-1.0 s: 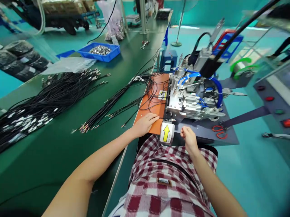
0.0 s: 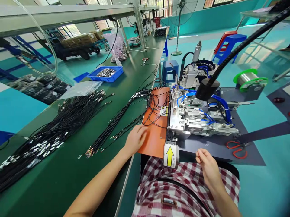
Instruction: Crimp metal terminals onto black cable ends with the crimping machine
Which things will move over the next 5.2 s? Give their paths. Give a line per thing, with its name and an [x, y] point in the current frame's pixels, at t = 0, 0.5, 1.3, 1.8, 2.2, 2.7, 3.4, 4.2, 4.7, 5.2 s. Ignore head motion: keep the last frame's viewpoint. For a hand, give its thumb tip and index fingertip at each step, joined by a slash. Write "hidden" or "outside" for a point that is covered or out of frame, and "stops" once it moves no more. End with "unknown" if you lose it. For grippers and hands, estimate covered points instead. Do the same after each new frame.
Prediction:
black cable: [142, 120] [142, 121] [150, 125] [149, 127] [150, 125] [153, 122] [150, 124] [153, 126] [153, 127] [151, 126]
left hand: [145, 133]/[148, 128] [139, 128]/[142, 124] [150, 135]/[153, 136] [151, 135]/[154, 135] [150, 135]/[154, 135] [168, 159]/[171, 162] [168, 155]/[167, 160] [182, 151]/[177, 153] [182, 147]/[182, 148] [180, 143]/[178, 146]
right hand: [198, 149]/[198, 153] [200, 150]/[199, 155] [187, 156]/[188, 160] [195, 166]/[196, 170] [187, 160]/[187, 163] [178, 165]/[176, 163] [171, 151]/[171, 152] [185, 148]/[184, 150] [183, 148]/[184, 152] [179, 146]/[180, 150]

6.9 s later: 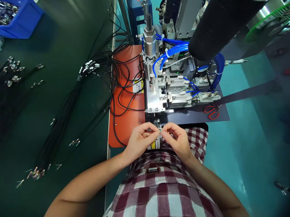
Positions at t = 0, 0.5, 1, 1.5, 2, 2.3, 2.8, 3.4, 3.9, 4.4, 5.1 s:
left hand: [161, 132]/[158, 134] [160, 131]/[157, 134] [161, 132]/[158, 134] [161, 131]/[158, 135] [161, 131]/[158, 135] [160, 136]/[162, 135] [161, 131]/[159, 133] [151, 124]/[156, 121] stops
right hand: [162, 132]/[163, 133] [161, 132]/[162, 134] [161, 131]/[162, 134] [162, 132]/[164, 136] [163, 130]/[163, 134] [161, 130]/[163, 136] [161, 130]/[162, 136] [160, 119]/[162, 122] stops

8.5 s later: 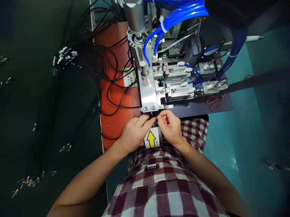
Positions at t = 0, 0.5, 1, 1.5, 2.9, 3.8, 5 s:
black cable: [100, 125] [100, 126] [100, 126] [99, 127] [100, 127] [91, 130] [94, 134]
left hand: [149, 124]/[154, 118] [146, 126]/[154, 118] [148, 128]/[155, 119] [150, 127]/[155, 119] [148, 125]/[155, 119] [138, 135]/[137, 121] [103, 119]/[106, 113]
right hand: [159, 116]/[159, 118] [160, 114]/[159, 117] [159, 115]/[161, 118] [159, 120]/[160, 125] [160, 114]/[160, 120] [160, 113]/[161, 120] [189, 124]/[187, 129]

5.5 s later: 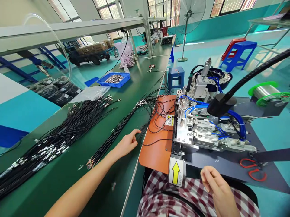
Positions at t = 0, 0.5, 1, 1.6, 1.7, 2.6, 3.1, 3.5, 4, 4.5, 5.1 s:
black cable: [140, 131] [156, 137] [154, 145] [151, 144] [152, 142] [156, 140] [155, 141] [156, 140] [156, 140] [158, 140] [155, 140]
left hand: [135, 141]/[141, 133] [166, 153]/[166, 153] [166, 186]/[163, 187] [176, 174]/[178, 175] [181, 170]/[185, 165] [188, 160]/[190, 167] [187, 161]/[187, 159] [187, 157]/[186, 163] [187, 159]/[185, 163] [191, 167]/[187, 170] [187, 159]/[183, 161]
right hand: [204, 170]/[202, 177] [174, 183]/[174, 171] [205, 178]/[199, 186] [180, 168]/[182, 171] [182, 169]/[182, 166] [193, 157]/[192, 162] [188, 162]/[188, 166] [186, 162]/[188, 168] [192, 160]/[190, 163] [190, 160]/[190, 167] [186, 159]/[185, 159]

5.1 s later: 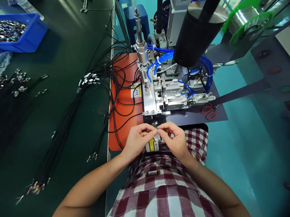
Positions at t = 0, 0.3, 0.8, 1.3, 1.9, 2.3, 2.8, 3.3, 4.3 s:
black cable: [115, 124] [114, 124] [110, 124] [110, 122] stops
left hand: [159, 131]/[156, 132] [159, 131]/[157, 133] [151, 127]/[154, 126] [148, 127]/[152, 123] stops
right hand: [159, 130]/[158, 130] [159, 128]/[159, 132] [160, 122]/[162, 126] [157, 120]/[159, 123] stops

